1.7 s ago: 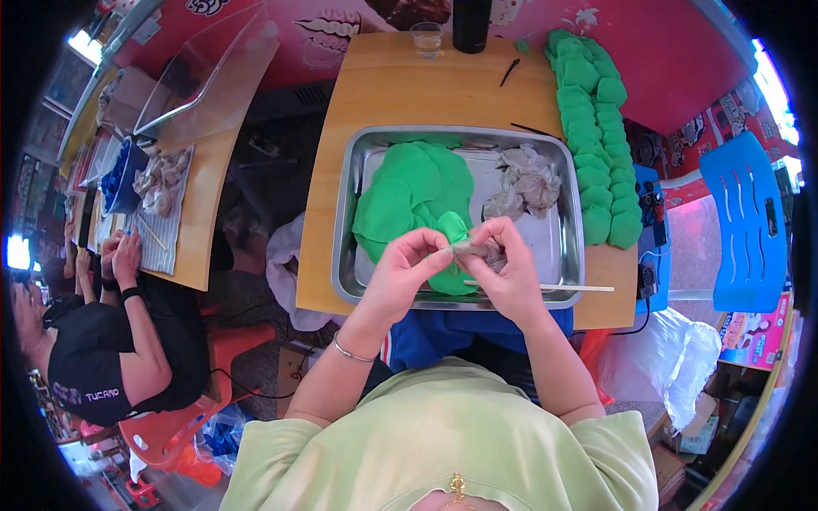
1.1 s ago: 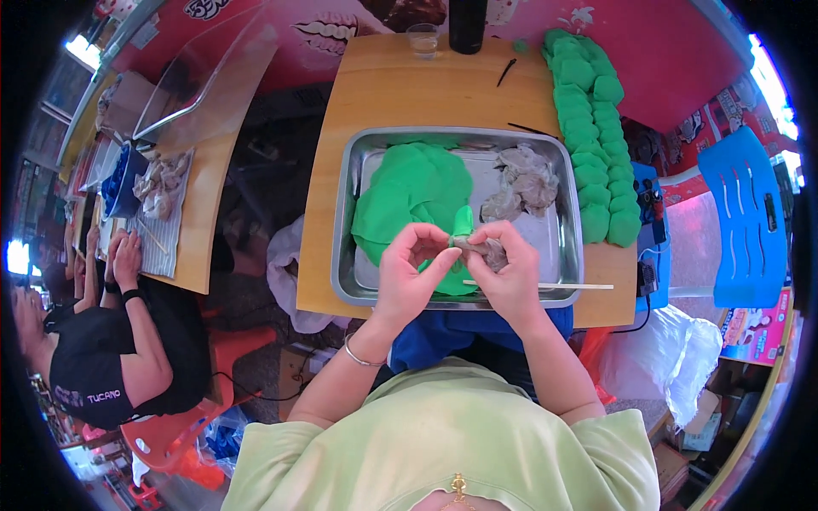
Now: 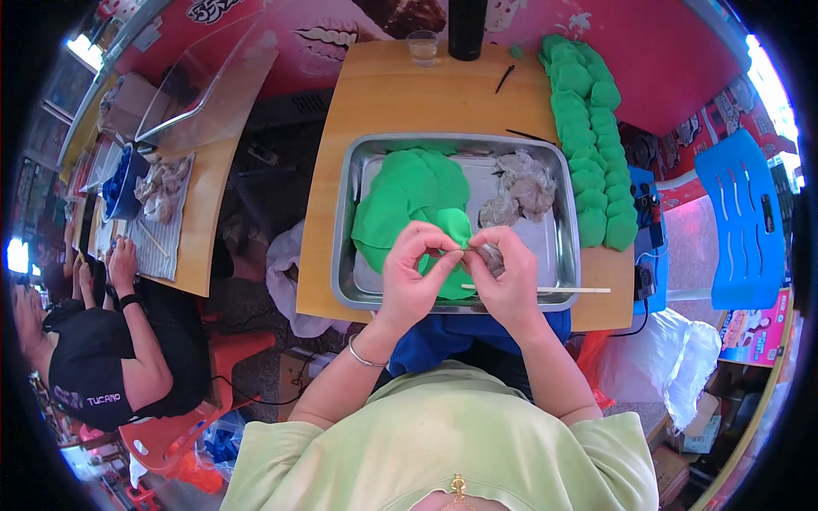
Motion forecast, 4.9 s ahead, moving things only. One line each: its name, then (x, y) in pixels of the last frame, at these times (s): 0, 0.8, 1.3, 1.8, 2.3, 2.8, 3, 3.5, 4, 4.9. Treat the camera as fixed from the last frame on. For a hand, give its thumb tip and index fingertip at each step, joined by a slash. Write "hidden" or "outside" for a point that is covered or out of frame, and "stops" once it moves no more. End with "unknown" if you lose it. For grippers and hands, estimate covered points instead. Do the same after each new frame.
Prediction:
green fabric pouch: (455, 227) (450, 229) (449, 234) (452, 234) (448, 228) (451, 234) (454, 237) (452, 238) (457, 239) (460, 244)
right hand: (471, 251)/(481, 240) (473, 253)/(478, 224) (469, 256)/(471, 230) (470, 252)/(486, 242) (463, 257)/(473, 243) (466, 268)/(468, 233) (468, 256)/(475, 229) (467, 262)/(474, 235) (477, 253)/(485, 237) (484, 257)/(487, 240)

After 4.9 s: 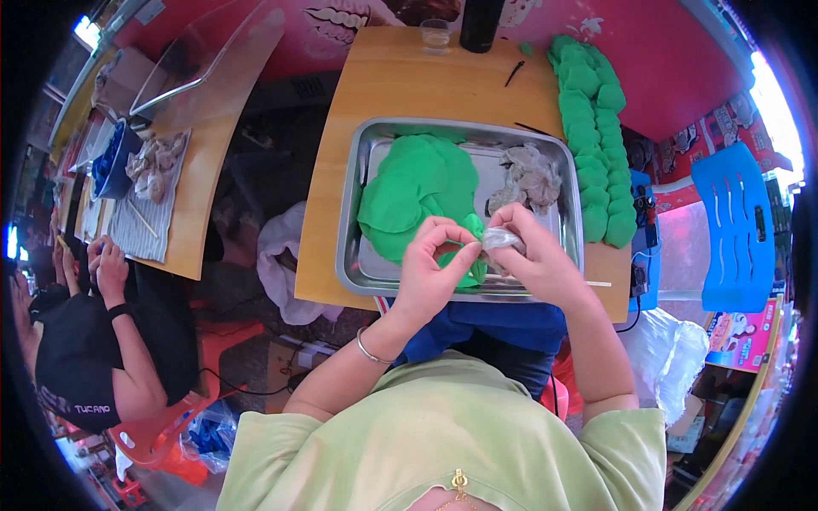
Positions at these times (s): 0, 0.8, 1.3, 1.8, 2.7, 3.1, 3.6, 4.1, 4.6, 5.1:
green fabric pouch: (473, 230) (463, 220) (461, 226) (453, 207) (462, 212) (476, 221) (465, 226) (457, 226) stops
crumpled grey translucent liner: (500, 240) (500, 236) (496, 236) (479, 232) (494, 229) (494, 236) (486, 225) (480, 219) (467, 218) (471, 214)
left hand: (479, 244)/(474, 240) (477, 242)/(473, 240) (477, 248)/(470, 243) (468, 233)/(464, 231) (476, 239)/(473, 237) (475, 231)/(468, 228) (468, 228)/(458, 213) (453, 233)/(452, 223) (443, 230)/(439, 222) (438, 236)/(450, 220)
right hand: (497, 245)/(500, 228) (491, 241)/(505, 215) (492, 236)/(489, 229) (488, 240)/(484, 222) (490, 231)/(496, 212) (486, 229)/(502, 211) (481, 227)/(489, 211) (475, 226)/(478, 198) (473, 225)/(472, 207) (473, 217)/(481, 202)

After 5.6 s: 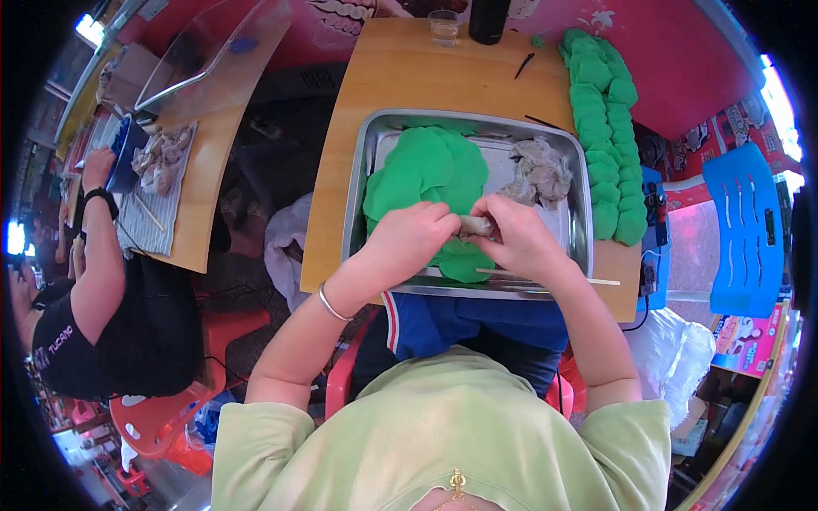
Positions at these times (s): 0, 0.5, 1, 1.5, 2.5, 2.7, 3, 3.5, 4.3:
left hand: (447, 233)/(450, 228) (455, 244)/(455, 240) (448, 241)/(450, 233) (449, 241)/(454, 232) (449, 232)/(445, 224) (449, 233)/(445, 226) (449, 236)/(456, 228) (446, 249)/(449, 234) (450, 243)/(452, 232)
right hand: (479, 232)/(484, 212) (488, 242)/(479, 227) (480, 241)/(474, 230) (475, 232)/(472, 219) (475, 227)/(477, 220) (476, 232)/(477, 228) (475, 228)/(476, 209) (483, 234)/(479, 209) (473, 227)/(475, 216)

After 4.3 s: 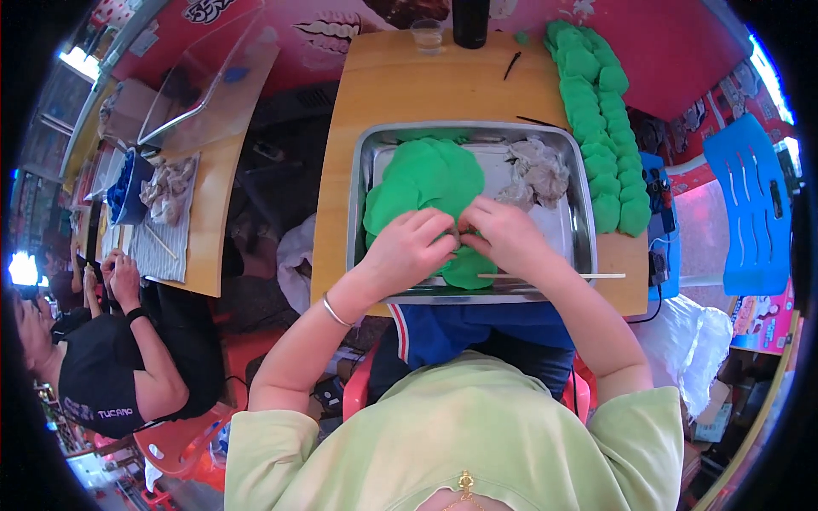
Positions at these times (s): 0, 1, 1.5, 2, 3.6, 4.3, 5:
green fabric pouch: hidden (440, 254) (453, 246) (469, 247) (540, 298) (469, 230) (455, 218)
left hand: (451, 252)/(451, 241) (441, 261)/(438, 228) (461, 255)/(458, 235) (442, 233)/(460, 208) (374, 197)/(466, 171) (479, 233)/(483, 203) (466, 225)/(452, 206)
right hand: (473, 234)/(474, 223) (468, 254)/(466, 243) (468, 253)/(488, 240) (488, 210)/(494, 217) (531, 229)/(527, 197) (497, 192)/(494, 156) (497, 203)/(510, 188)

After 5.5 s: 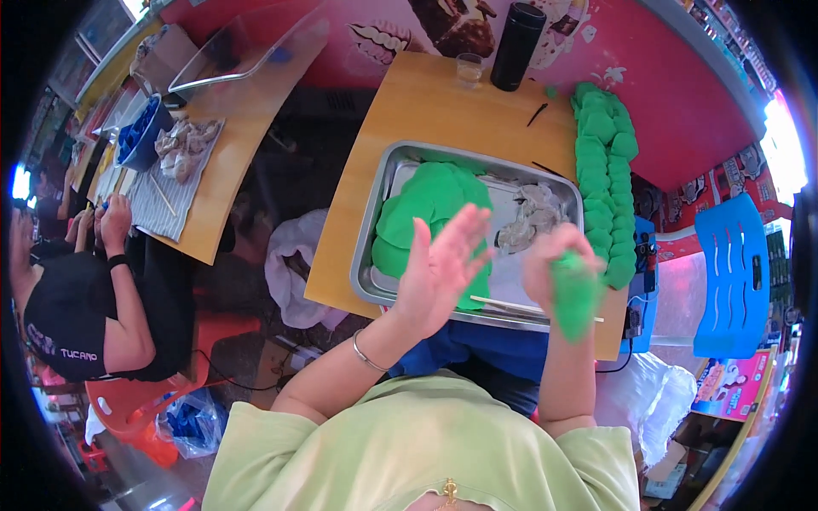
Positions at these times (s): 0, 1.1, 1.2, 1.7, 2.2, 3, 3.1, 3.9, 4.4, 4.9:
green fabric pouch: (575, 294) (544, 242) (555, 240) (613, 152) (595, 129) stops
left hand: (424, 216)/(469, 199) (548, 247)/(569, 225) (558, 243)/(579, 225) (583, 180)/(578, 159) (475, 191)/(477, 178) (428, 236)/(433, 207) (426, 234)/(428, 206) (475, 269)/(474, 253) (456, 275)/(436, 257) (471, 294)/(461, 286)
right hand: (548, 240)/(533, 219) (573, 256)/(593, 243) (580, 251)/(600, 240) (628, 146)/(630, 147) (604, 125)/(607, 124) (557, 225)/(556, 217) (543, 250)/(542, 241) (493, 269)/(493, 245) (494, 282)/(499, 262) (466, 300)/(477, 288)

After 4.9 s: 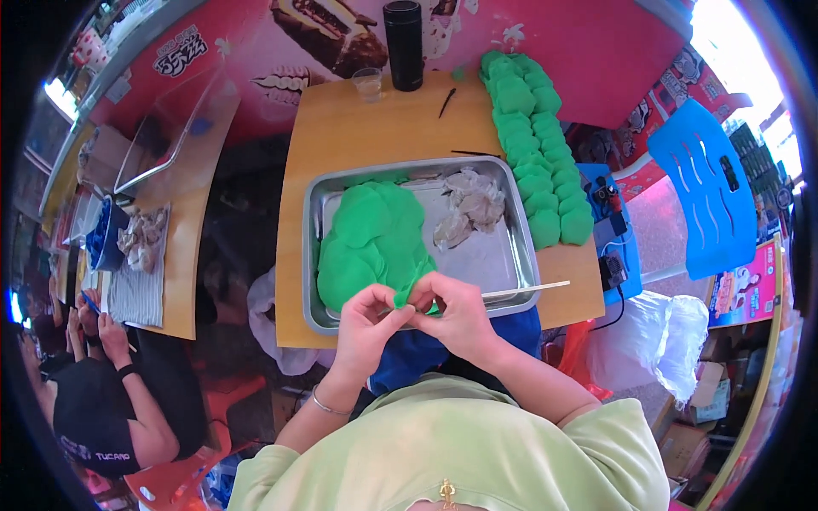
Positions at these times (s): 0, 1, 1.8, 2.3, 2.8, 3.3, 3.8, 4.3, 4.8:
green fabric pouch: (409, 291) (381, 262) (390, 263) (390, 277) (396, 272) (394, 259) (390, 260) (401, 269) (399, 282)
left hand: (414, 305)/(402, 300) (385, 279)/(367, 274) (390, 277)/(384, 270) (392, 280)/(392, 279) (401, 284)/(394, 277) (391, 268)/(387, 261) (387, 264)/(381, 257) (394, 263)/(389, 251) (392, 265)/(399, 262)
right hand: (411, 311)/(418, 297) (402, 282)/(403, 273) (406, 277)/(408, 262) (408, 279)/(410, 259) (413, 271)/(410, 256) (406, 265)/(404, 255) (407, 259)/(405, 246) (413, 256)/(408, 245) (408, 264)/(402, 253)

